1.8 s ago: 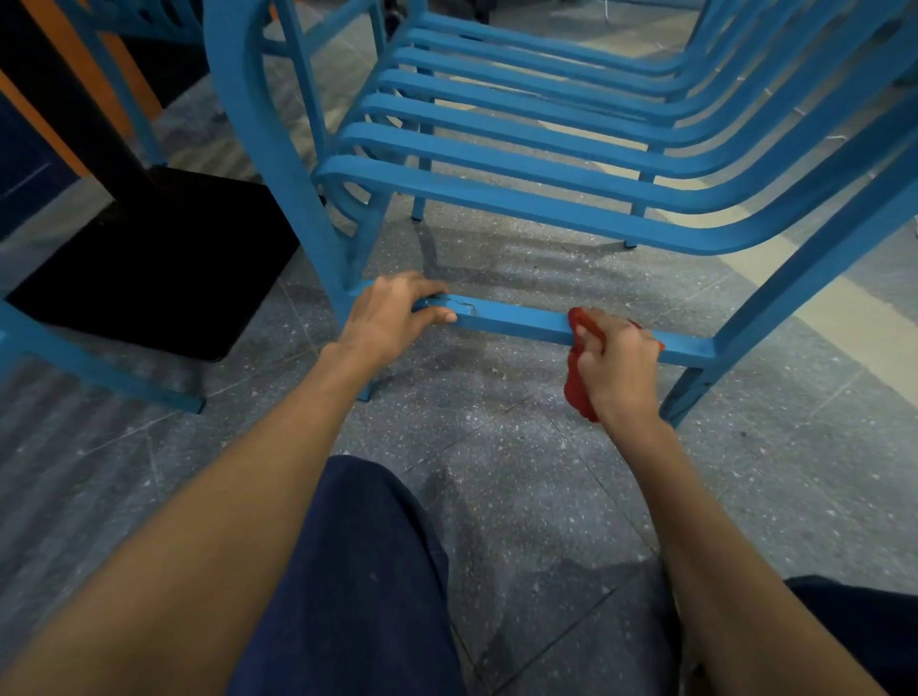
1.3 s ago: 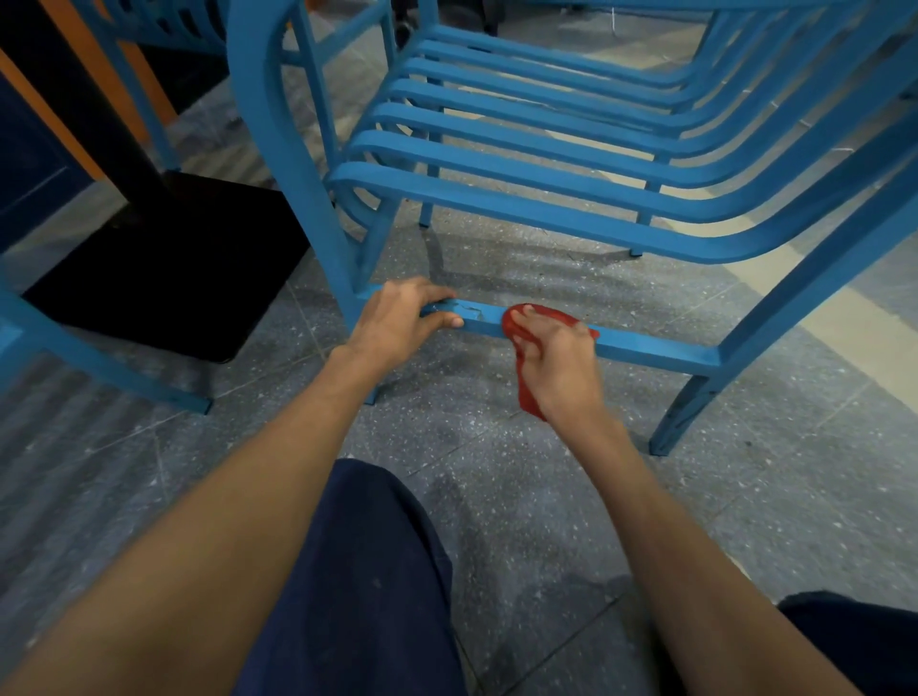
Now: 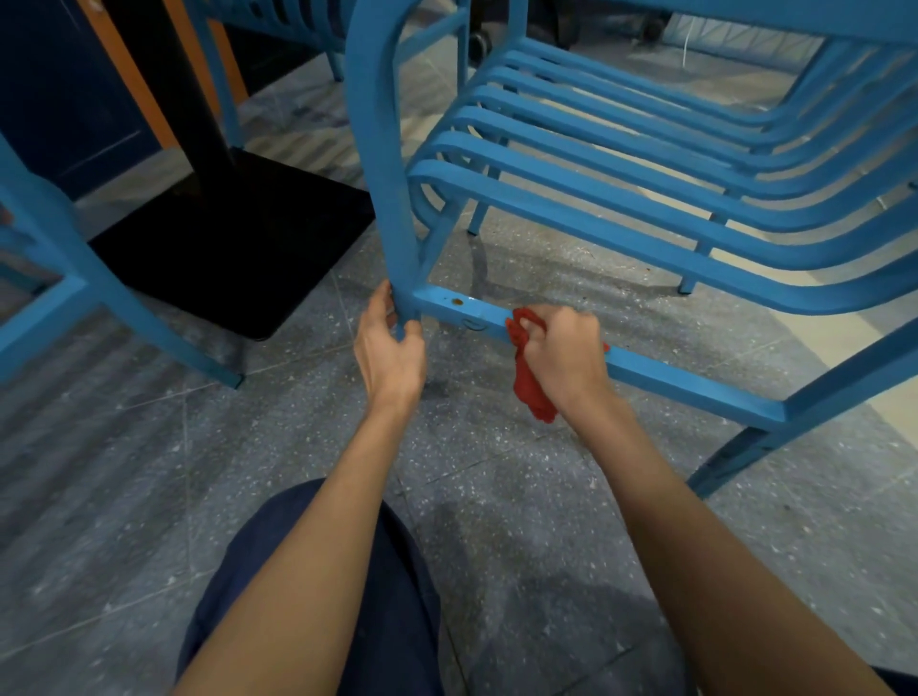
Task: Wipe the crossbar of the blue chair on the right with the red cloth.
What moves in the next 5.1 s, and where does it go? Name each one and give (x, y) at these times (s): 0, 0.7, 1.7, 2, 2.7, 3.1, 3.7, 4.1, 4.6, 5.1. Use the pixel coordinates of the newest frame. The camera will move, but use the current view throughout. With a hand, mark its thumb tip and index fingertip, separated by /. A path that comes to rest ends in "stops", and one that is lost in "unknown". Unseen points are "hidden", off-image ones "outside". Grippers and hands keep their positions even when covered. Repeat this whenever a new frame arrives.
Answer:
red cloth: (532, 364) (492, 354) (480, 345) (459, 342) (485, 348) (468, 330) (481, 364) (412, 325) (436, 327) (471, 338)
left hand: (408, 317)/(387, 277) (414, 324)/(390, 278) (411, 330)/(391, 279) (407, 336)/(386, 279) (397, 350)/(383, 280) (388, 361)/(386, 282) (497, 325)/(492, 316) (404, 300)/(391, 296) (435, 305)/(392, 296) (461, 310)/(444, 307)
right hand: (532, 313)/(520, 322) (481, 298)/(471, 307) (460, 299)/(451, 288) (452, 320)/(428, 293) (466, 303)/(468, 297) (469, 330)/(447, 300) (493, 282)/(458, 312) (522, 329)/(512, 312) (544, 327)/(516, 317) (537, 330)/(516, 307)

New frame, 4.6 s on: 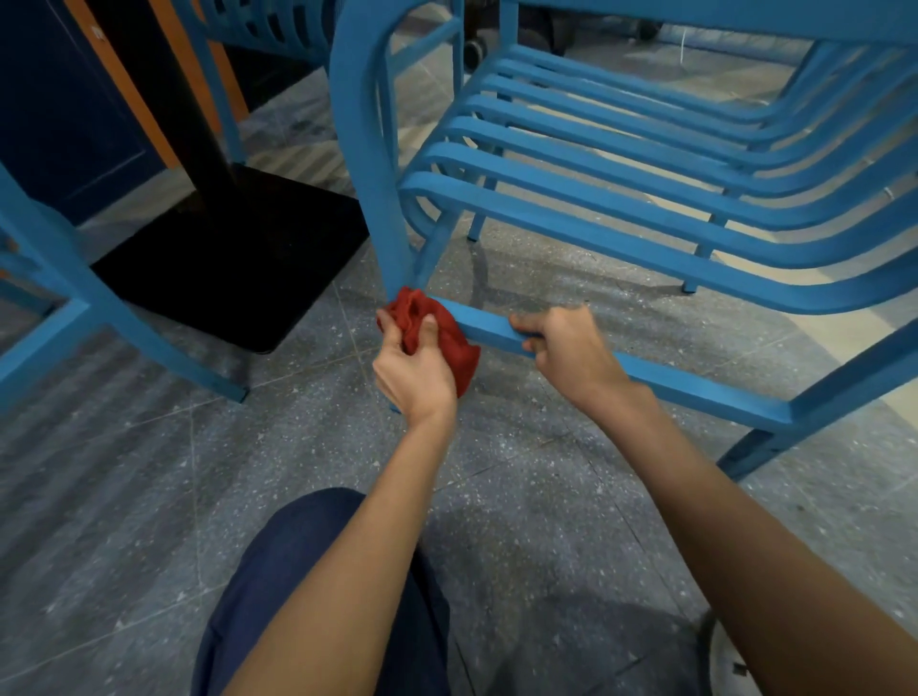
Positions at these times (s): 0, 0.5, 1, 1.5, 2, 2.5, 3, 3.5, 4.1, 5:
red cloth: (435, 337) (470, 347) (487, 342) (506, 355) (598, 378) (548, 366) (639, 401) (756, 410) (750, 417) (687, 408)
left hand: (433, 316)/(390, 307) (459, 320)/(442, 317) (471, 319)/(453, 320) (497, 329)/(485, 330) (598, 358)/(549, 351) (546, 338)/(521, 333) (646, 375)/(640, 373) (645, 358)/(638, 328) (611, 360)/(621, 338) (610, 364)/(621, 340)
right hand: (543, 334)/(515, 325) (536, 337)/(514, 314) (540, 335)/(515, 316) (693, 383)/(669, 360) (695, 387)/(667, 373) (700, 389)/(672, 367) (637, 444)/(633, 348) (760, 438)/(757, 370) (725, 437)/(763, 405) (661, 399)/(712, 409)

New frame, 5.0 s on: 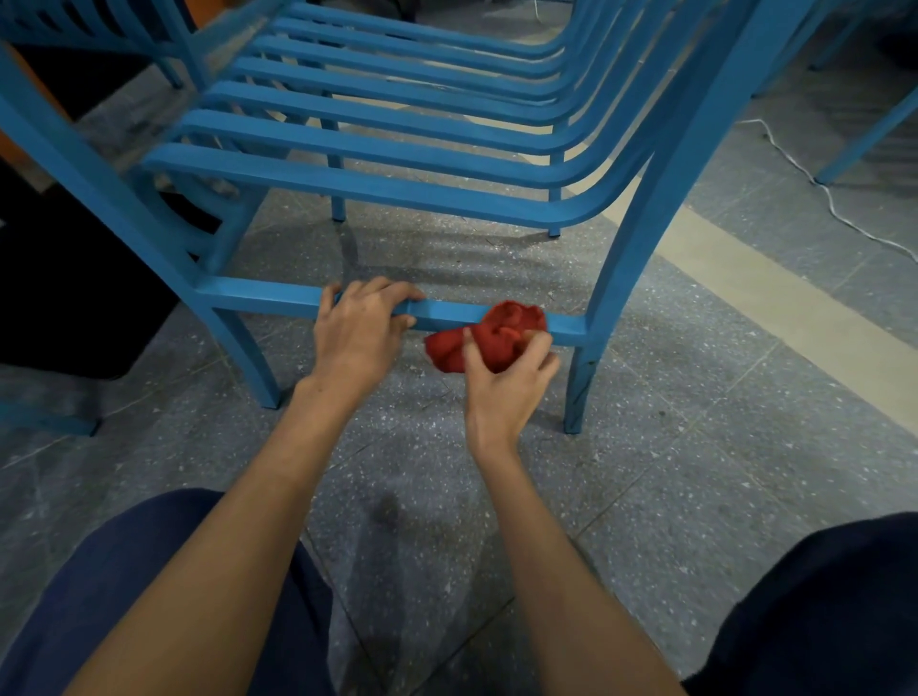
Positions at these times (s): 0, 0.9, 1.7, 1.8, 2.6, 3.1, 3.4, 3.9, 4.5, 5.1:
red cloth: (491, 339) (488, 365) (602, 450) (587, 448) (584, 444) (577, 436) (579, 447) (580, 444) (579, 430) (580, 412)
left hand: (410, 311)/(420, 286) (426, 309)/(420, 289) (574, 334)/(572, 312) stops
right hand: (465, 335)/(514, 335) (476, 366)/(502, 335) (611, 421)/(604, 420) (598, 421)/(593, 421) (590, 392)/(580, 401) (592, 399)/(585, 396) (594, 408)/(586, 410) (594, 401)/(583, 410) (593, 385)/(585, 388) (599, 368)/(586, 364)

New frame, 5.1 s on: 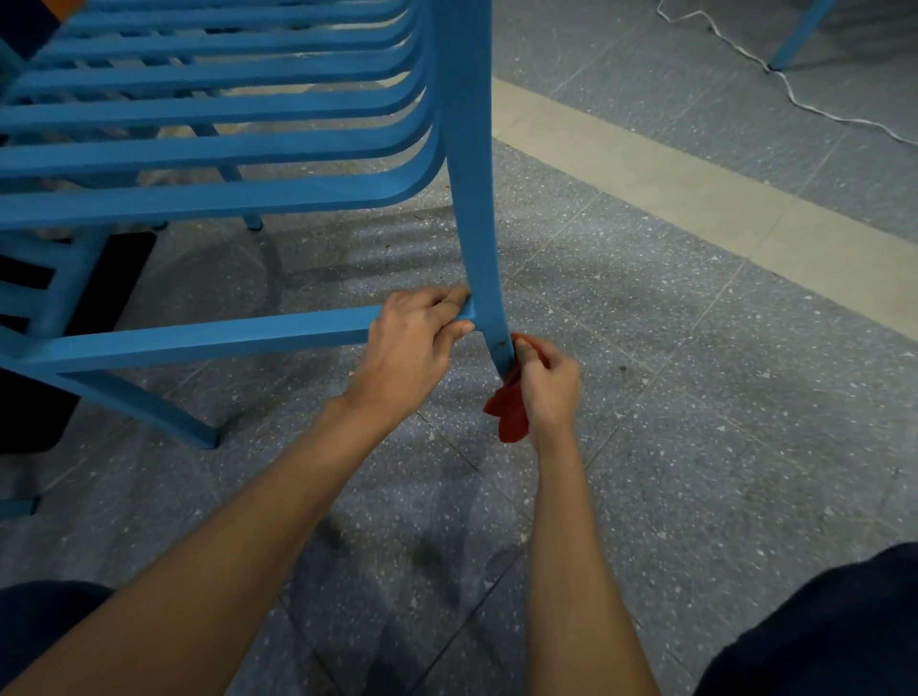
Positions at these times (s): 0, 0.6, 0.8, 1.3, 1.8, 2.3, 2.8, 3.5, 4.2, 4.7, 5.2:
red cloth: (511, 396) (506, 386) (511, 401) (502, 389) (502, 363) (500, 355) (494, 348) (502, 373) (527, 427) (515, 419) (495, 429)
right hand: (522, 343)/(509, 341) (520, 327)/(505, 324) (522, 352)/(511, 353) (522, 340)/(510, 336) (521, 306)/(502, 303) (512, 294)/(501, 288) (503, 291)/(505, 272) (518, 328)/(510, 316) (535, 392)/(526, 380) (528, 377)/(519, 369) (531, 408)/(525, 407)

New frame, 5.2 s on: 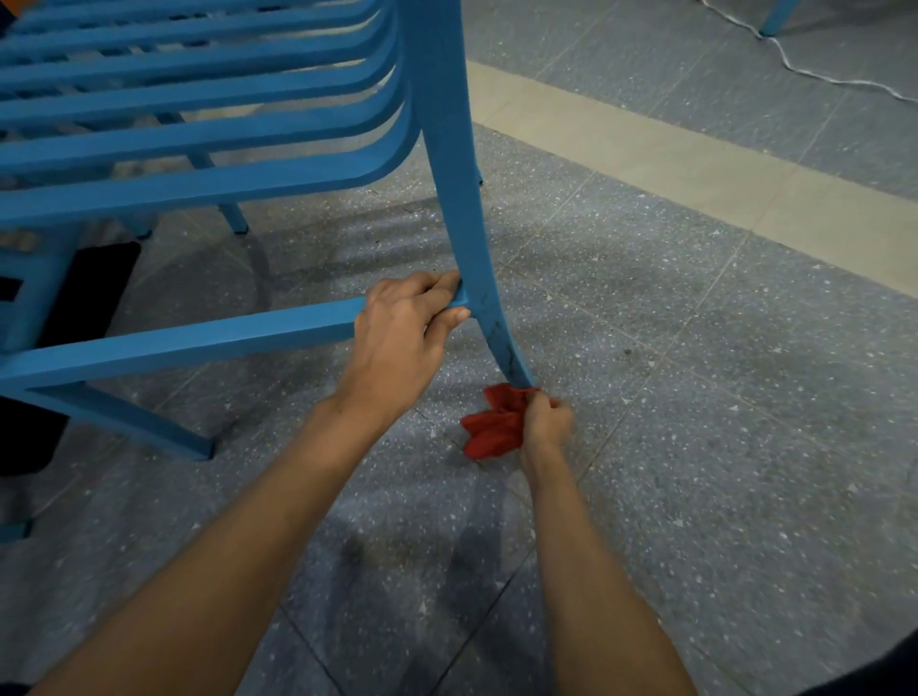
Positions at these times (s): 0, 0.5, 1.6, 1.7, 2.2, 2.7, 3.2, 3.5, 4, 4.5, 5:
red cloth: (498, 422) (498, 418) (473, 401) (486, 409) (474, 397) (481, 397) (471, 393) (482, 391) (478, 387) (478, 384) (490, 388)
right hand: (534, 398)/(528, 397) (531, 379)/(523, 385) (512, 386)/(512, 383) (515, 397)/(516, 391) (518, 380)/(518, 379) (519, 376)/(522, 375) (510, 377)/(514, 367) (521, 374)/(520, 369) (519, 381)/(522, 375) (510, 356)/(516, 363) (484, 372)/(507, 363)

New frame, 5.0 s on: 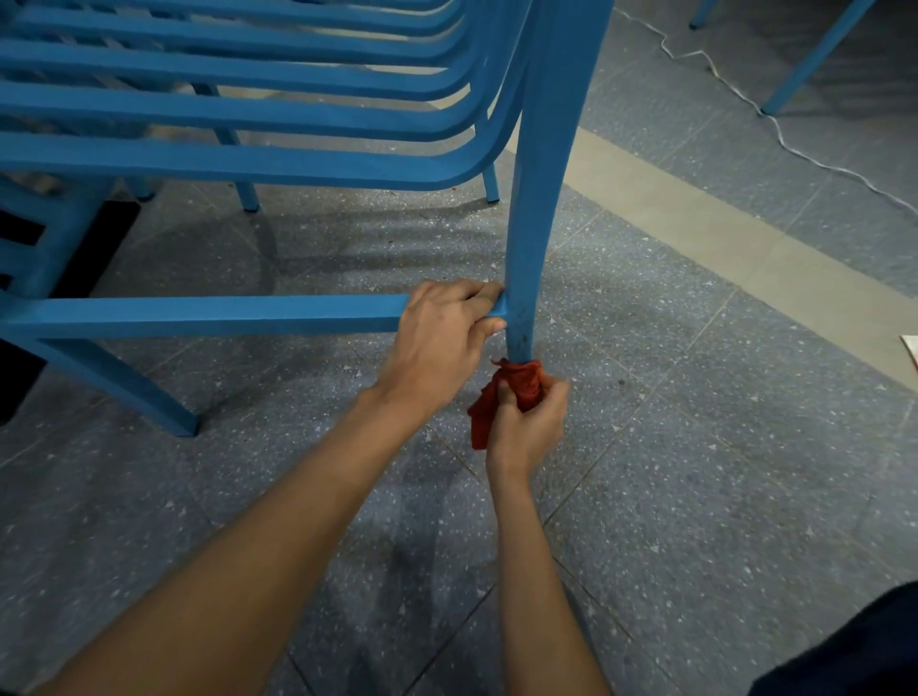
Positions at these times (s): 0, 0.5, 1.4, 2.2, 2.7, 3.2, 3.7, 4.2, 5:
red cloth: (505, 399) (520, 388) (527, 347) (524, 347) (525, 373) (518, 398) (508, 395) (502, 453) (476, 406)
left hand: (498, 318)/(497, 280) (499, 318)/(497, 283) (494, 313)/(499, 281) (494, 312)/(499, 276) (495, 314)/(499, 281) (495, 312)/(500, 278) (494, 313)/(498, 279) (458, 320)/(476, 278) (478, 385)/(467, 378)
right hand: (501, 383)/(525, 377) (520, 367)/(532, 357) (535, 307)/(546, 298) (542, 305)/(548, 296) (536, 359)/(531, 341) (531, 385)/(532, 378) (541, 369)/(535, 369) (541, 426)/(533, 426) (547, 414)/(535, 382)

